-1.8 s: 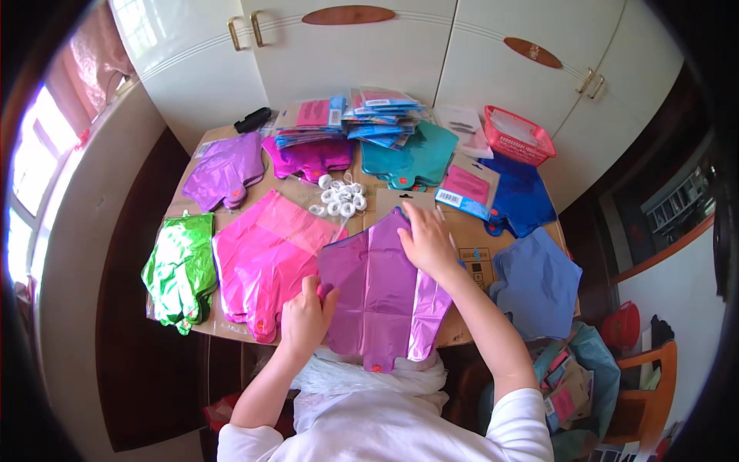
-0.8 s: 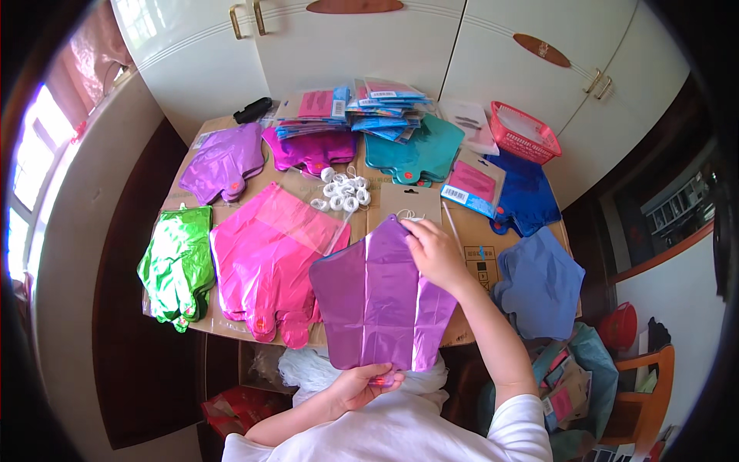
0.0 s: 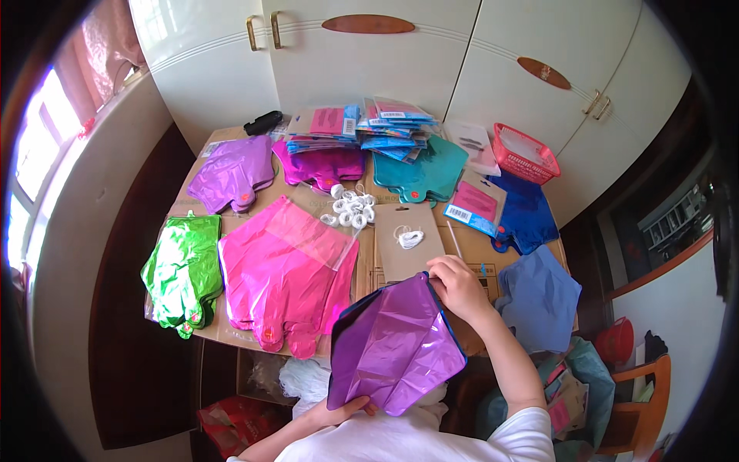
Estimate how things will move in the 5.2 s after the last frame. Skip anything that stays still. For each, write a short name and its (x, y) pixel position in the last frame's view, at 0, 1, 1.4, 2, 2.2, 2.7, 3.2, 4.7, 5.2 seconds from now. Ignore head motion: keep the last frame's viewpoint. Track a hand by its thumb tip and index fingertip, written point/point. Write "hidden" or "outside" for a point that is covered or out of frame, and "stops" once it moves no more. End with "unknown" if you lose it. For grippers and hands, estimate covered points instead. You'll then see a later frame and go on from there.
stack of purple and pink foil balloons: (393, 344) (403, 352) (413, 351) (414, 326) (416, 327) (416, 327) (417, 323) (406, 315) (407, 315)
brown backing card with white ribbon coil: (410, 240) (396, 224) (308, 211) stops
left hand: (367, 399)/(375, 404) (375, 402)/(378, 408) (392, 400)/(399, 406) (404, 385)/(413, 391) (403, 386)/(409, 391) (403, 381)/(411, 385) (401, 370)/(413, 378) stops
right hand: (433, 280)/(434, 275) (444, 262)/(441, 257) (329, 242)/(330, 230) (426, 254)/(423, 247) (421, 247)/(423, 249) (425, 249)/(433, 259) (428, 243)/(436, 250) (428, 246)/(429, 245) (426, 257)/(430, 255)

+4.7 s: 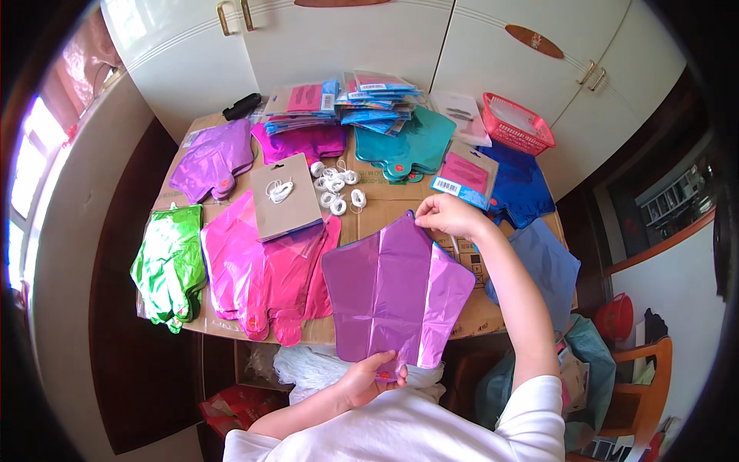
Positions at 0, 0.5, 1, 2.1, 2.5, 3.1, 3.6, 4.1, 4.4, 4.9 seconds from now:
stack of purple and pink foil balloons: (395, 295) (396, 295) (397, 293) (397, 294) (398, 289) (398, 286) (398, 289) (399, 286) (409, 285) (413, 288)
left hand: (390, 352)/(401, 360) (392, 352)/(407, 360) (390, 344)/(409, 354) (392, 355)/(401, 360) (394, 347)/(407, 355) (397, 337)/(407, 350) (370, 340)/(379, 339) (356, 296)/(337, 304) (377, 310)/(366, 309) (383, 322)/(376, 310)
right hand: (415, 222)/(417, 220) (415, 233)/(419, 231) (415, 236)/(426, 235) (404, 219)/(412, 219) (396, 203)/(412, 212) (379, 296)/(379, 267) (380, 283)/(380, 242) (375, 285)/(368, 252) (378, 285)/(374, 246) (403, 257)/(398, 247)

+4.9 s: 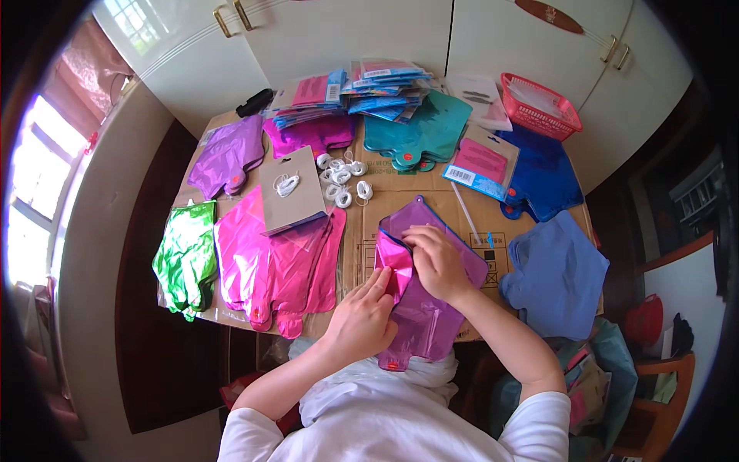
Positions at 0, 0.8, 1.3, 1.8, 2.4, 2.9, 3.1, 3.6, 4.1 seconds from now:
stack of purple and pink foil balloons: (420, 285) (421, 286) (421, 287) (422, 287) (420, 286) (419, 287) (423, 286) (427, 278) (423, 267)
left hand: (387, 320)/(381, 307) (383, 314)/(393, 249) (380, 321)/(393, 250) (384, 265)/(395, 230) (392, 271)/(403, 227) (381, 342)/(400, 258) (384, 343)/(407, 266) (389, 336)/(410, 263) unknown
right hand: (411, 253)/(407, 241) (412, 255)/(414, 249) (410, 251)/(416, 240) (394, 317)/(404, 269) (396, 327)/(404, 266) (400, 319)/(410, 266) (425, 247)/(444, 224) (440, 234)/(448, 230) (456, 245)/(468, 226)

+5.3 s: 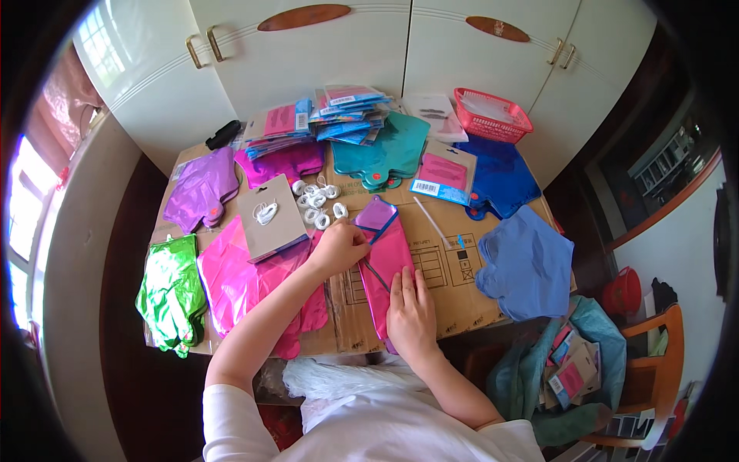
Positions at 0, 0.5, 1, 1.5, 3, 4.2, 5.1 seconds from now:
left hand: (367, 249)/(360, 247) (363, 248)/(358, 244) (370, 252)/(369, 242) (392, 261)/(404, 232) (366, 263)/(350, 228) (380, 309)/(367, 265) (362, 268)/(343, 259)
right hand: (395, 302)/(399, 276) (393, 307)/(393, 286) (388, 311)/(390, 287) (385, 316)/(389, 290) (399, 304)/(389, 277) (393, 298)/(381, 270) (393, 295)/(379, 270)

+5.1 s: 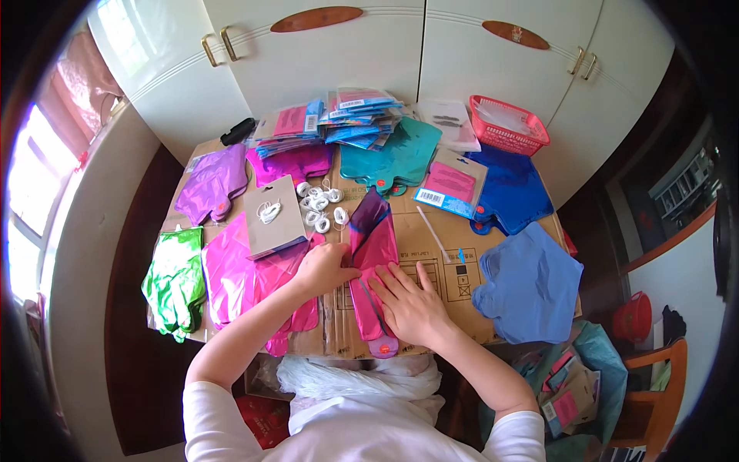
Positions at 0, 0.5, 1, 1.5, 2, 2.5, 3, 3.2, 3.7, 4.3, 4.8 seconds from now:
stack of purple and pink foil balloons: (375, 273) (377, 287) (379, 300) (383, 303) (382, 301) (385, 309) (384, 310) (384, 312) (386, 313) (382, 315) (381, 331)
left hand: (359, 274)/(341, 263) (360, 274)/(352, 261) (354, 282)/(356, 273) (352, 288)/(354, 283) (357, 285)/(372, 268) (351, 290)/(374, 277) (356, 301)/(374, 279) (355, 304)/(374, 279) (354, 315)/(376, 290) (352, 356)/(368, 308) (350, 369)/(370, 355)
right hand: (387, 305)/(374, 278) (388, 306)/(379, 279) (390, 308)/(381, 287) (390, 309)/(392, 297) (398, 310)/(388, 294) (395, 315)/(387, 295) (413, 310)/(400, 295) (405, 278)/(398, 271) (402, 280)/(396, 272) (368, 315)/(368, 271) (373, 331)/(370, 290)

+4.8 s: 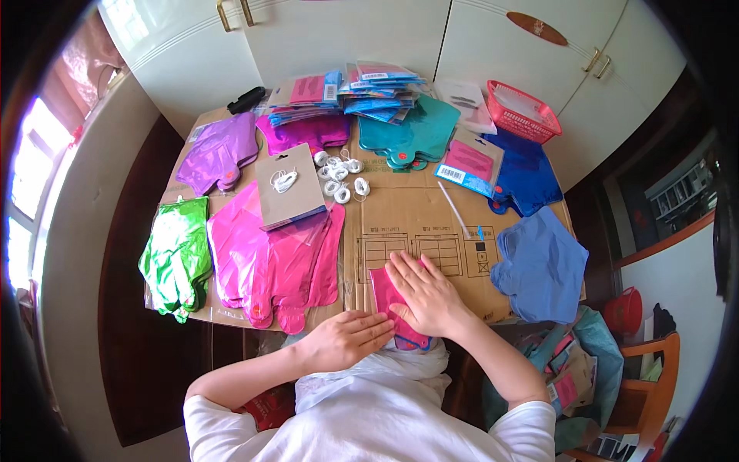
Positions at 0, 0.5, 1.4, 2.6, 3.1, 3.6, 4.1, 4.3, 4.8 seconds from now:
stack of purple and pink foil balloons: (401, 305) (401, 321) (400, 268) (395, 259) (400, 264) (405, 269) (413, 278) (408, 279) (406, 279)
left hand: (369, 345)/(390, 330) (385, 337)/(398, 327) (364, 258)/(370, 260) (369, 256)/(360, 259) (381, 256)/(373, 260) (383, 255)/(376, 248) (371, 280)/(376, 276) (369, 281)/(375, 276) (365, 286)/(376, 274)
right hand: (392, 305)/(390, 263) (398, 316)/(398, 275) (414, 260)/(414, 267) (422, 248)/(415, 243) (419, 249)/(421, 250) (420, 246)/(421, 243) (429, 249)/(423, 242) (417, 257)/(408, 242) (415, 270)/(407, 254)

